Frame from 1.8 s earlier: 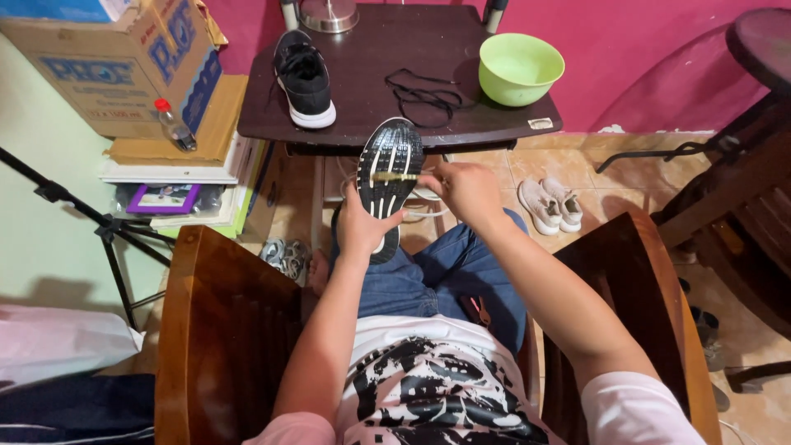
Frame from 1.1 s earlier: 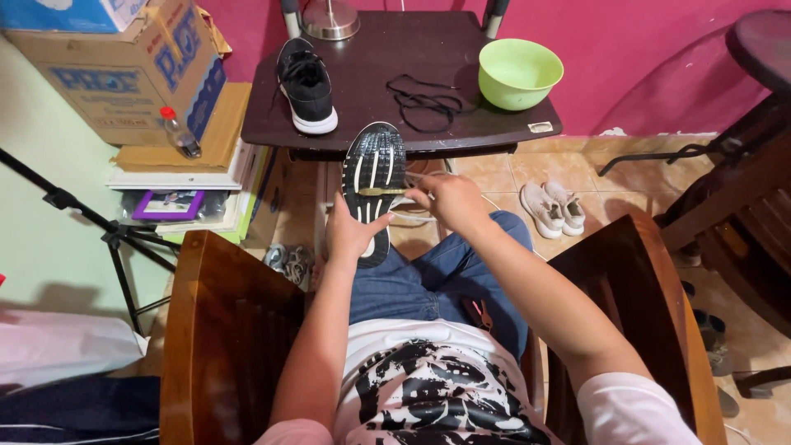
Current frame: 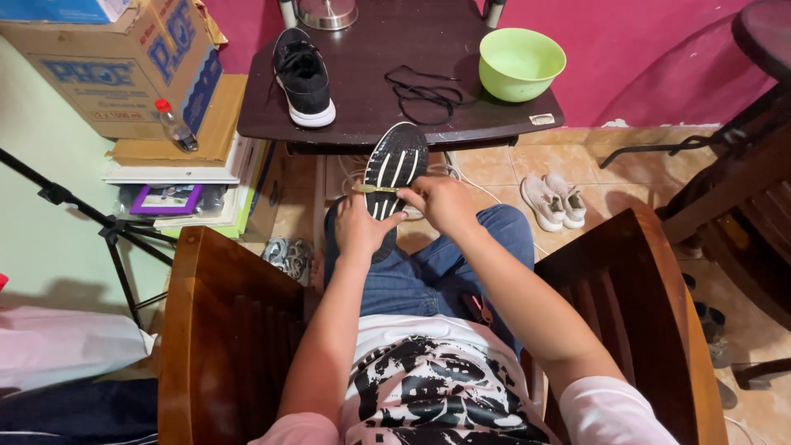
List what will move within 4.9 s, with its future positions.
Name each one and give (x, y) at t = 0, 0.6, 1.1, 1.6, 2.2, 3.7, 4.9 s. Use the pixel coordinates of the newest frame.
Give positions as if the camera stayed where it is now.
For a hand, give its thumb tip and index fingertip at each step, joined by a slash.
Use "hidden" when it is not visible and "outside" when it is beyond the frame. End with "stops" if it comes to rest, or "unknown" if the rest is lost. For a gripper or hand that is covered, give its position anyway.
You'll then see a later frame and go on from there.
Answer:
black sneaker with white-striped sole: (391, 184) (383, 184) (385, 184) (380, 184) (379, 182) (358, 199) (322, 195)
yellow toothbrush: (386, 189) (395, 183) (391, 185) (396, 185) (385, 182) (585, 152) (581, 163)
left hand: (408, 217)/(359, 180) (399, 215)/(348, 183) (400, 216)/(352, 183) (400, 216)/(348, 183) (398, 217)/(349, 186) (384, 234)/(328, 215) (334, 225)/(313, 202)
right hand: (399, 194)/(415, 196) (404, 187)/(420, 190) (399, 192)/(419, 194) (409, 189)/(427, 193) (395, 182)/(416, 186) (604, 188)/(599, 169) (603, 194)/(596, 177)

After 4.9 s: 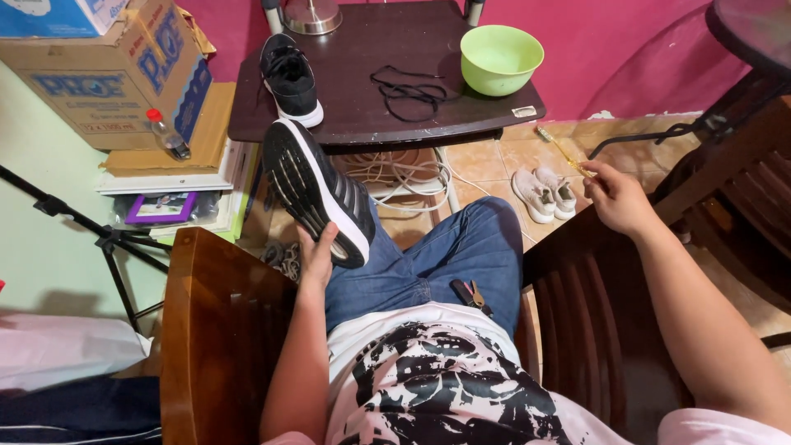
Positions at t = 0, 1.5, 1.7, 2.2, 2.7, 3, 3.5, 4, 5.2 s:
black sneaker with white-striped sole: (316, 195) (314, 193) (319, 191) (303, 175) (339, 160) (358, 174) (400, 182) (410, 188) (426, 192)
yellow toothbrush: (566, 153) (514, 60) (522, 56) (528, 60) (546, 47) (514, 85) (506, 186) (493, 222) (500, 210)
left hand: (329, 224)/(308, 204) (292, 226)/(309, 206) (302, 223)/(318, 201) (290, 216)/(306, 190) (333, 210)/(318, 172) (343, 219)/(330, 179) (377, 221)/(375, 178) (377, 217)/(401, 180) (393, 222)/(402, 190)
right hand: (589, 182)/(581, 166) (528, 61)/(523, 57) (537, 52)/(533, 49) (550, 74)/(550, 66) (562, 83)/(565, 73) (552, 132)/(545, 115) (557, 194)/(544, 180) (543, 215)/(532, 210) (556, 216)/(541, 200)

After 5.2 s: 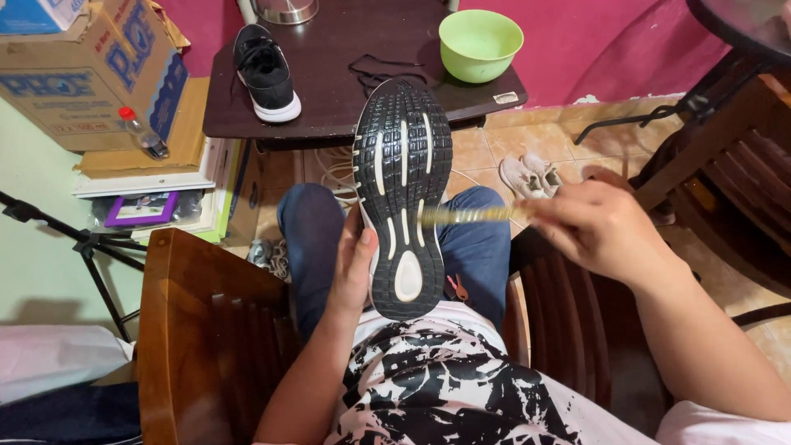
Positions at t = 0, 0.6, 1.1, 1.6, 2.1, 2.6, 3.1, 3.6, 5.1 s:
black sneaker with white-striped sole: (403, 198) (407, 204) (413, 205) (413, 204) (408, 205) (407, 204) (416, 206) (418, 208) (423, 211)
yellow toothbrush: (480, 214) (481, 217) (470, 243) (486, 213) (487, 202) (478, 203) (468, 211) (465, 234) (458, 210)
left hand: (369, 231)/(379, 195) (372, 228)/(385, 196) (378, 224)/(385, 192) (375, 227)/(389, 200) (370, 226)/(398, 198) (368, 225)/(393, 202) (379, 220)/(392, 191) (379, 221)/(391, 195) (381, 224)/(397, 199)
right hand: (536, 219)/(520, 202) (530, 226)/(516, 210) (514, 233)/(504, 227) (539, 225)/(525, 206) (537, 225)/(527, 209) (530, 225)/(518, 210) (510, 228)/(503, 217) (514, 230)/(502, 223) (505, 227)/(496, 217)

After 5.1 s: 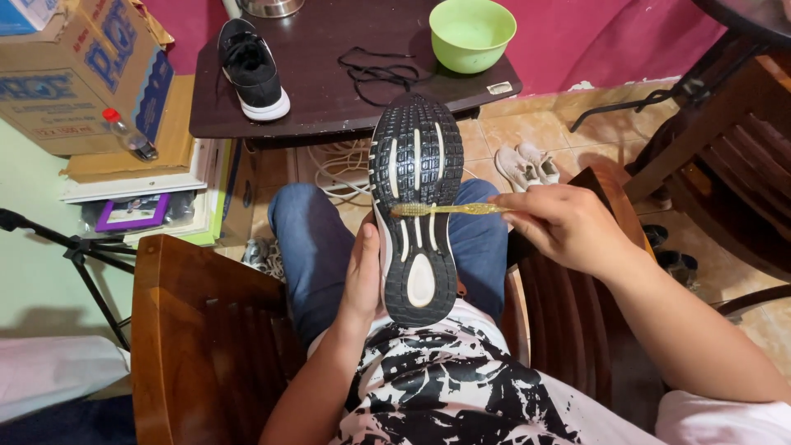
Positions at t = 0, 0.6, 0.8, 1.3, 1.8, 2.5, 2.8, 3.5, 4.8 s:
black sneaker with white-striped sole: (417, 210) (418, 210) (419, 210) (412, 205) (414, 207) (427, 213) (410, 206) (370, 197) (396, 203)
yellow toothbrush: (452, 209) (451, 217) (450, 225) (458, 236) (456, 198) (453, 222) (456, 217) (462, 244) (443, 244)
left hand: (374, 226)/(390, 198) (373, 226)/(387, 201) (374, 227)/(389, 201) (363, 224)/(379, 200) (368, 223)/(381, 197) (378, 232)/(390, 208) (362, 223)/(377, 198) (333, 219)/(359, 193) (352, 224)/(362, 200)
right hand: (501, 225)/(491, 215) (498, 223)/(486, 214) (492, 232)/(481, 226) (505, 230)/(494, 224) (501, 215)/(489, 205) (495, 224)/(490, 217) (503, 219)/(494, 210) (517, 238)/(501, 226) (487, 237)/(480, 233)

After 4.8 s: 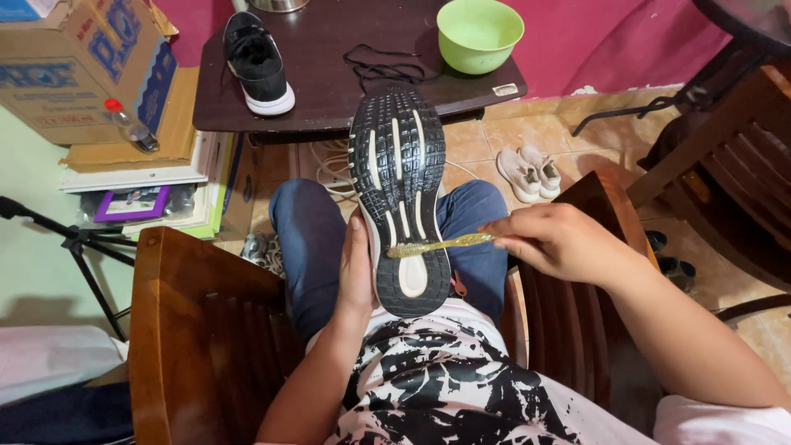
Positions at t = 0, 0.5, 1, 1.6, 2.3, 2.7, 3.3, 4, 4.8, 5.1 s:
black sneaker with white-striped sole: (400, 201) (407, 201) (398, 197) (404, 201) (407, 203) (397, 200) (395, 199) (382, 196) stops
yellow toothbrush: (447, 244) (442, 245) (450, 230) (445, 241) (456, 209) (450, 236) (458, 236) (471, 221) (474, 229) (477, 236)
left hand: (355, 222)/(365, 198) (361, 220)/(371, 196) (356, 222)/(366, 198) (361, 222)/(371, 198) (364, 223)/(375, 199) (357, 219)/(370, 195) (355, 217)/(367, 192) (337, 219)/(353, 195) stops
right hand: (492, 238)/(485, 233) (489, 240)/(477, 235) (494, 237)/(487, 230) (493, 236)/(486, 231) (498, 222)/(498, 219) (498, 231)/(491, 225) (506, 232)/(496, 226) (525, 232)/(514, 218) (530, 236)/(515, 225) (528, 238)/(515, 227)

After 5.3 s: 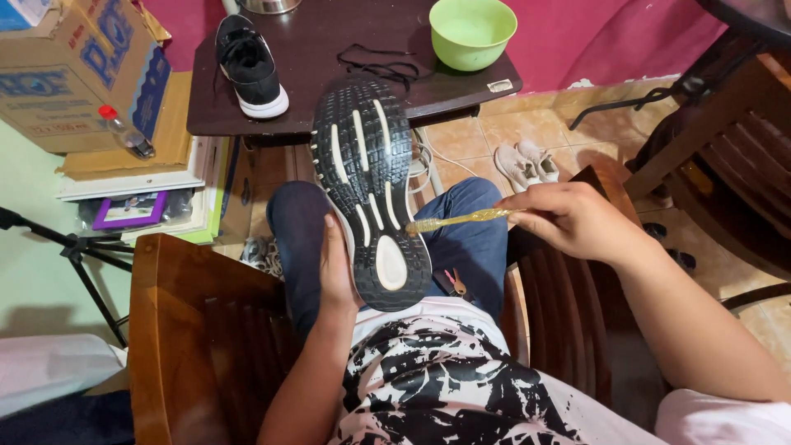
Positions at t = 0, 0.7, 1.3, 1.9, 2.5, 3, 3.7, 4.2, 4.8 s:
yellow toothbrush: (465, 219) (459, 226) (463, 250) (450, 241) (456, 241) (455, 240) (455, 249) (459, 215) (452, 240)
right hand: (512, 219)/(497, 212) (502, 225)/(487, 215) (505, 242)/(492, 238) (494, 234)/(480, 225) (499, 235)/(487, 230) (497, 237)/(486, 233) (499, 239)/(487, 235) (499, 219)/(484, 211) (499, 235)/(485, 230)

